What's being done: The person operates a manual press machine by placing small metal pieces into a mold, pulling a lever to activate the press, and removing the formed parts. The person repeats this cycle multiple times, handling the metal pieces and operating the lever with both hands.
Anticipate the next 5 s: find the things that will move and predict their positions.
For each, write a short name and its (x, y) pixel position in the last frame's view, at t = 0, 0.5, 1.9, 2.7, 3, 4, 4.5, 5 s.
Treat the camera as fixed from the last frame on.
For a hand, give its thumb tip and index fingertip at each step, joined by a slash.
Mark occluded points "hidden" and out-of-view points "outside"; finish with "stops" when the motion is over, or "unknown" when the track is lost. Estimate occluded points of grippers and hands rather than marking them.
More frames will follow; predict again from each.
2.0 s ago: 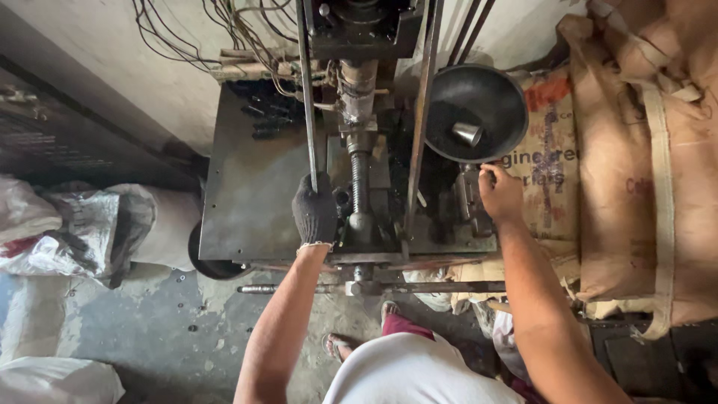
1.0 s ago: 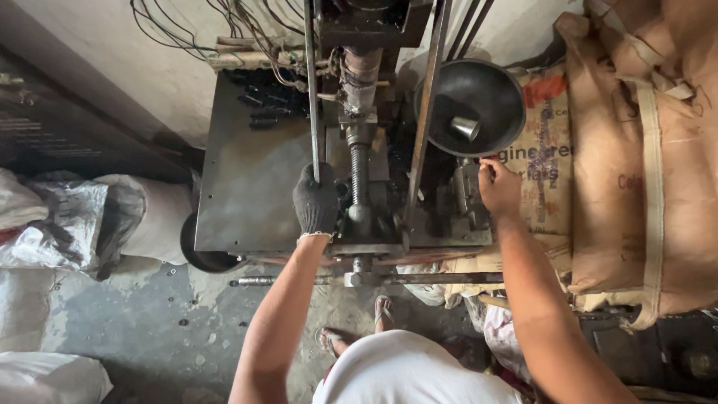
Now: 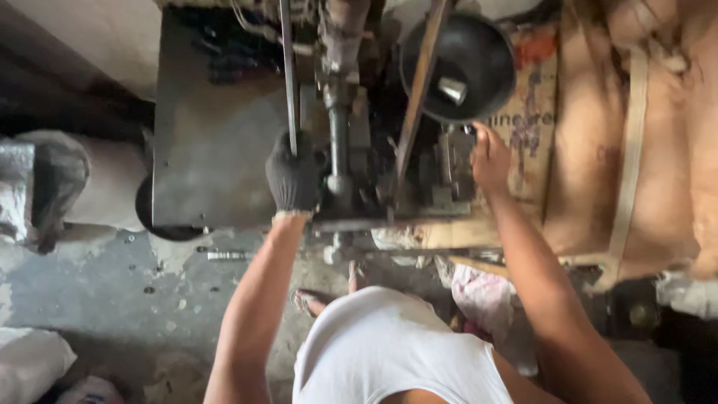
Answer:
long steel crossbar screw handle: (346, 255) (346, 255) (350, 261) (375, 252) (385, 262) (390, 253) (370, 256) (341, 259)
left hand: (306, 137)/(307, 137) (299, 134)/(298, 130) (264, 253)/(269, 243) (268, 254)/(261, 251) (274, 256)/(271, 256) (231, 207)/(237, 197) (234, 215)/(240, 206) (290, 135)/(290, 118)
right hand: (480, 131)/(472, 126) (473, 185)/(479, 166) (360, 70)/(359, 56) (537, 216)/(520, 223) (559, 239)/(537, 251) (333, 247)/(335, 247) (486, 247)/(496, 242) (373, 95)/(380, 91)

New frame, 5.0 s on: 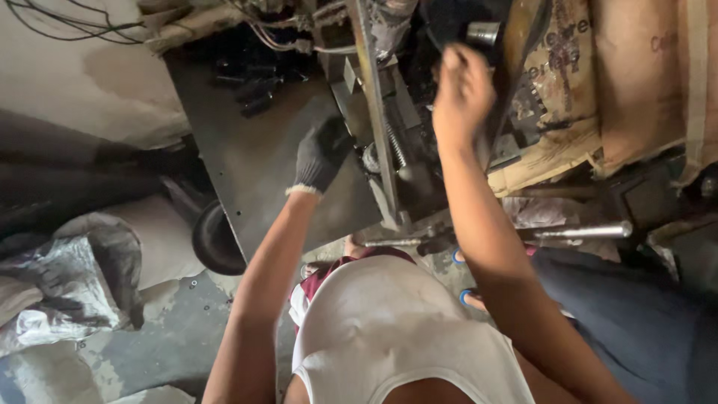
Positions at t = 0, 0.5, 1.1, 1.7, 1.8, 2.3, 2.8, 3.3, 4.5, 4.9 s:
layered metal mold block: hidden hidden (302, 183) (301, 182) (315, 187) (316, 189) (273, 221) (270, 223) (276, 219) (272, 216)
metal mold plate with round cavities: hidden hidden (304, 193) (305, 193) (325, 193) (332, 197) (309, 190) (309, 190) (309, 199) (291, 215)
left hand: (352, 139)/(341, 121) (349, 68)/(319, 57) (312, 209)/(274, 184) (307, 195)/(296, 161) (333, 212)/(302, 161) (335, 213)/(330, 158) (294, 240)/(249, 197) (289, 251)/(246, 201) (289, 246)/(248, 203) (282, 245)/(259, 198)
right hand: (450, 69)/(449, 61) (385, 69)/(381, 75) (426, 192)/(428, 179) (430, 182)/(432, 177) (429, 181)/(431, 174) (429, 177)/(432, 172) (329, 203)/(326, 198) (298, 211)/(299, 206) (340, 210)/(299, 181) (303, 239)/(277, 202)

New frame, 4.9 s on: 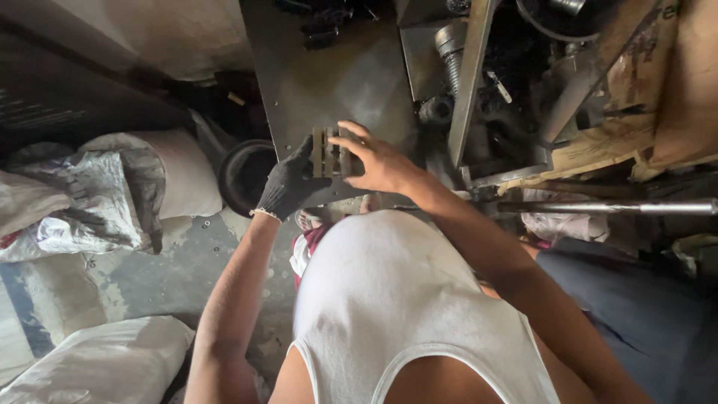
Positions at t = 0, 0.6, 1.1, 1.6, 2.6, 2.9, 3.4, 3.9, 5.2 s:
long steel crossbar screw handle: (505, 208) (505, 208) (505, 208) (505, 208) (488, 193) (467, 207) (450, 199) (463, 199) (461, 206)
layered metal mold block: (322, 153) (356, 135) (417, 27) outside hidden hidden hidden hidden hidden
metal mold plate with round cavities: (343, 153) (369, 141) (430, 33) hidden hidden hidden hidden hidden hidden
left hand: (328, 183)/(310, 132) (368, 152)/(343, 127) (427, 50)/(403, 27) (428, 29)/outside (409, 24)/(395, 26) (406, 20)/(406, 26) (324, 154)/(329, 139) (340, 170)/(346, 154) (370, 233)/(350, 235)
right hand: (350, 180)/(332, 136) (493, 162)/(501, 141) (505, 127)/(512, 115) (495, 130)/(501, 123) (487, 256)/(480, 220) (412, 260)/(407, 235) (461, 213)/(461, 201) (513, 216)/(509, 211) (627, 153)/(614, 152)

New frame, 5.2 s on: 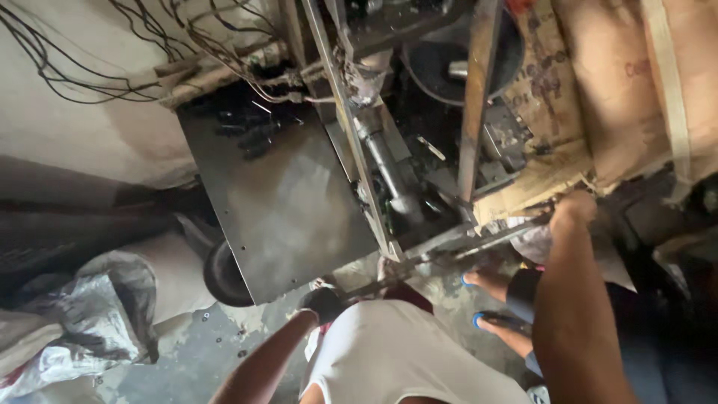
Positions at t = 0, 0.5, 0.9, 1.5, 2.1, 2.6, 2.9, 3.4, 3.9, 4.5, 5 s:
long steel crossbar screw handle: (432, 265) (442, 260) (461, 267) stops
left hand: (352, 308)/(334, 312) (373, 252)/(363, 227) (389, 163)/(373, 159) (393, 181)/(382, 183) (395, 182)/(385, 186) (393, 181)/(383, 182) (394, 179)/(383, 183) (391, 179)/(380, 182) (393, 181)/(383, 181) stops
right hand: (572, 187)/(561, 187) (573, 181)/(559, 179) (580, 168)/(573, 159) (504, 107)/(503, 101) (511, 103)/(508, 92) (510, 104)/(509, 91) (514, 103)/(512, 92) (517, 102)/(514, 92) (520, 101)/(516, 92) (517, 102)/(513, 94) (529, 96)/(516, 94)

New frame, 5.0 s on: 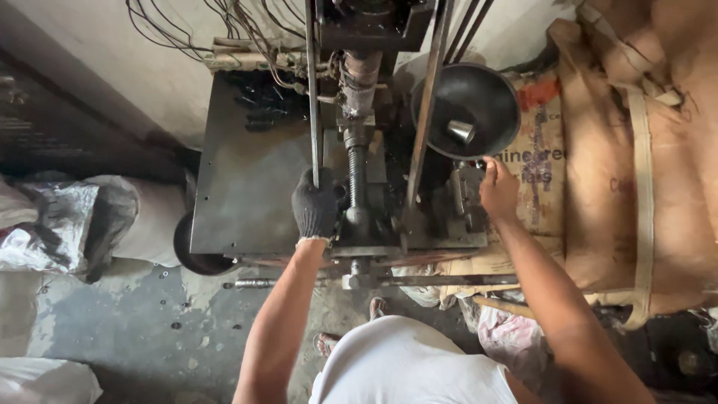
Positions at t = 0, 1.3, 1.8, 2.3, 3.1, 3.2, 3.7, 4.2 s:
long steel crossbar screw handle: (365, 282) (365, 282) (371, 276) (385, 275) (346, 272) (358, 276) (401, 282) (356, 268)
left hand: (325, 169)/(325, 171) (328, 176)/(317, 163) (289, 282)/(284, 268) (289, 276)/(287, 274) (274, 247)/(282, 239) (257, 233)/(265, 225) (258, 235)/(264, 226) (269, 221)/(277, 214)
right hand: (490, 162)/(482, 158) (487, 215)/(488, 203) (512, 224)/(494, 221) (572, 254)/(544, 261) (291, 278)/(294, 271) (269, 284)/(281, 273) (470, 256)/(458, 253) (490, 250)/(483, 251)

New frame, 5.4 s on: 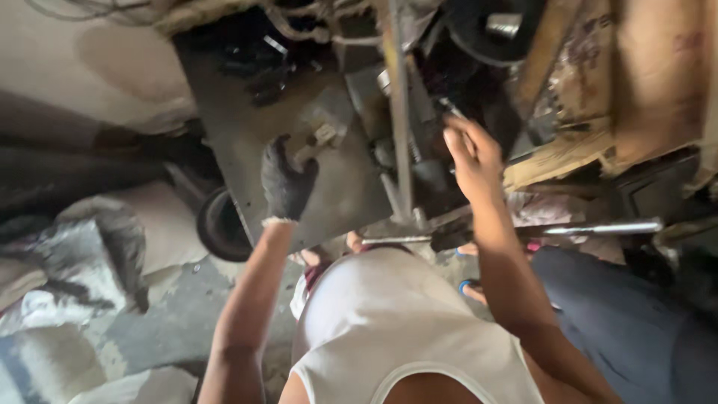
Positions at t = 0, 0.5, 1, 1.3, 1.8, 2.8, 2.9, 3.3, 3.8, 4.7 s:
layered metal mold block: (313, 146) (307, 177) (330, 184) (331, 187) (287, 210) (293, 203) (296, 202) (297, 203) (294, 194) (352, 84)
metal mold plate with round cavities: (323, 140) (316, 178) (346, 189) (347, 190) (329, 181) (329, 181) (329, 181) (332, 184) (311, 195) (366, 88)
left hand: (313, 160)/(286, 136) (326, 186)/(296, 154) (356, 203)/(344, 146) (353, 207)/(345, 152) (305, 232)/(260, 185) (310, 231)/(267, 188) (313, 230)/(270, 187) (312, 230)/(268, 188) (298, 227)/(278, 173) (366, 103)/(338, 85)
right hand: (450, 132)/(448, 121) (448, 172)/(451, 168) (449, 171)/(452, 166) (452, 174)/(455, 169) (351, 181)/(356, 176) (327, 89)/(331, 72) (330, 128)/(329, 107) (359, 193)/(323, 165) (316, 220)/(298, 178) (448, 173)/(456, 159)

